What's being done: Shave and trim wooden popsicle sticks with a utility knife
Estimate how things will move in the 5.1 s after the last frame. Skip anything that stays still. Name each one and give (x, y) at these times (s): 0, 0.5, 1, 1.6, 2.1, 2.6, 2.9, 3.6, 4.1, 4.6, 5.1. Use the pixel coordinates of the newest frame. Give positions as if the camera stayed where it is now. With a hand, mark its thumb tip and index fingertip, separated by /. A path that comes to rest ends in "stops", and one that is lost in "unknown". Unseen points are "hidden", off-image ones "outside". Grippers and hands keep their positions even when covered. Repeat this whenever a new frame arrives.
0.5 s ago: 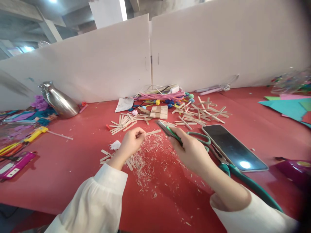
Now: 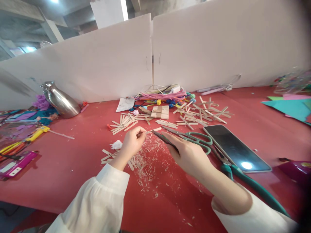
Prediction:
green utility knife: (174, 147) (172, 148) (171, 145) (169, 149) (171, 150) (184, 136) (182, 136) (178, 136) (180, 130) (182, 132) (183, 132)
wooden popsicle stick: (153, 131) (153, 128) (153, 126) (154, 128) (152, 126) (165, 138) (167, 143) (166, 151) (168, 146) (170, 140) (168, 144)
left hand: (146, 133)/(147, 136) (148, 131)/(149, 135) (148, 131)/(149, 133) (149, 131)/(151, 133) (147, 131)/(148, 132) (162, 141)/(161, 143) (167, 148)/(167, 148) (168, 148)/(167, 156) (165, 142)/(161, 151) (168, 145)/(166, 148) (159, 139)/(158, 147)
right hand: (170, 145)/(161, 133) (167, 148)/(161, 137) (167, 145)/(162, 133) (164, 146)/(158, 144) (165, 145)/(160, 143) (173, 131)/(177, 137) (172, 134)/(176, 138) (169, 138)/(173, 141) (171, 135)/(176, 137) (173, 135)/(178, 138) (173, 136)/(178, 140)

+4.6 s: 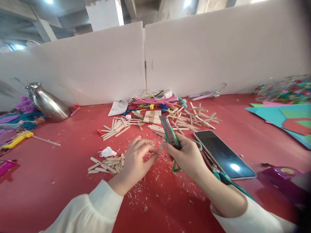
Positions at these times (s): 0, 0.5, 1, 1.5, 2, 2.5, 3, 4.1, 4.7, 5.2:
green utility knife: (173, 140) (173, 140) (176, 139) (168, 148) (168, 146) (178, 142) (178, 142) (168, 165) stops
wooden popsicle stick: (161, 148) (158, 152) (160, 148) (157, 144) (157, 148) (161, 150) (159, 162) (149, 150) stops
left hand: (159, 153)/(156, 157) (150, 147)/(148, 156) (159, 156)/(161, 160) (157, 153)/(162, 158) (157, 157)/(161, 162) (160, 154)/(159, 164) (158, 153)/(164, 167) (144, 152)/(145, 156) stops
right hand: (164, 143)/(168, 146) (164, 144)/(168, 148) (165, 142)/(168, 145) (160, 150)/(158, 150) (163, 148)/(164, 150) (164, 141)/(163, 138) (162, 144)/(172, 155) (172, 166)/(155, 151) (169, 164)/(155, 151) (168, 166)/(155, 152)

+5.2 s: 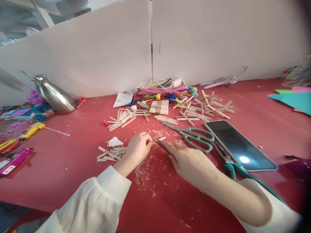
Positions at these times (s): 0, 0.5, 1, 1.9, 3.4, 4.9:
green utility knife: (175, 157) (176, 159) (175, 155) (178, 142) (174, 154) (182, 134)
wooden popsicle stick: (156, 141) (157, 141) (155, 135) (153, 128) (147, 132) (163, 139)
left hand: (152, 142)/(152, 146) (150, 142)/(151, 146) (152, 138)/(151, 142) (156, 135)/(153, 135) (146, 126)/(150, 126) (160, 138)/(159, 140)
right hand: (176, 156)/(162, 142) (171, 155)/(161, 146) (173, 153)/(162, 141) (177, 144)/(167, 127) (175, 152)/(161, 136) (174, 138)/(176, 137)

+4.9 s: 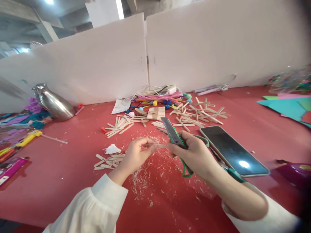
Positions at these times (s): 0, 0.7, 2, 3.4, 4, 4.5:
green utility knife: (178, 141) (172, 154) (176, 163) (176, 161) (174, 162) (172, 158)
wooden popsicle stick: (160, 146) (147, 147) (153, 140) (151, 135) stops
left hand: (157, 145)/(156, 147) (144, 135)/(142, 142) (153, 146)/(156, 147) (148, 139)/(147, 144) (148, 139)/(154, 139) (148, 139)/(151, 142)
right hand: (170, 144)/(171, 144) (169, 156)/(158, 140) (178, 159)/(159, 144) (172, 155)/(158, 141) (171, 156)/(158, 142) (167, 159)/(154, 142)

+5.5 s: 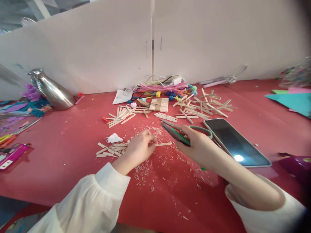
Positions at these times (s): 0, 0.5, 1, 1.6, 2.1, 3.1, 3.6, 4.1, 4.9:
green utility knife: (181, 138) (190, 170) (186, 166) (184, 163) stops
left hand: (155, 144)/(157, 147) (161, 149)/(165, 153) (159, 147)/(162, 149) (158, 145)/(161, 148) stops
right hand: (179, 142)/(171, 129) (189, 167)/(173, 152) (187, 161)/(169, 147) (184, 159)/(167, 145) (182, 160)/(168, 146) (179, 159)/(166, 147) stops

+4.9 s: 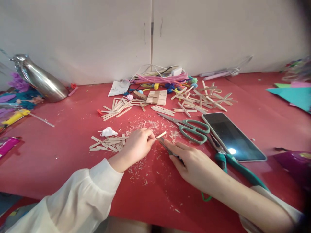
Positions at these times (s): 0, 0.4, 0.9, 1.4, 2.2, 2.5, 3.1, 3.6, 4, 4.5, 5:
green utility knife: (178, 159) (179, 156) (177, 159) (179, 161) (180, 157) (180, 156) (180, 151) (182, 151) (179, 153) (181, 150) (180, 153)
wooden popsicle stick: (159, 136) (158, 136) (159, 137) (160, 136) (159, 136) (160, 129) (159, 121) (158, 120) (157, 119) (157, 118) (158, 120)
left hand: (152, 139)/(154, 142) (152, 139)/(153, 142) (152, 139)/(153, 142) (153, 139)/(152, 142) (152, 139)/(153, 142) (155, 135)/(154, 137) (155, 128)/(154, 131) (156, 128)/(155, 130) (157, 127)/(155, 130) (157, 125)/(154, 129) (157, 129)/(155, 131)
right hand: (174, 154)/(162, 140) (174, 153)/(163, 140) (171, 153)/(161, 141) (174, 155)/(162, 140) (172, 152)/(162, 141) (177, 151)/(164, 136) (173, 145)/(165, 130) (179, 146)/(166, 129) (172, 147)/(163, 131) (180, 145)/(167, 129) (173, 149)/(164, 132)

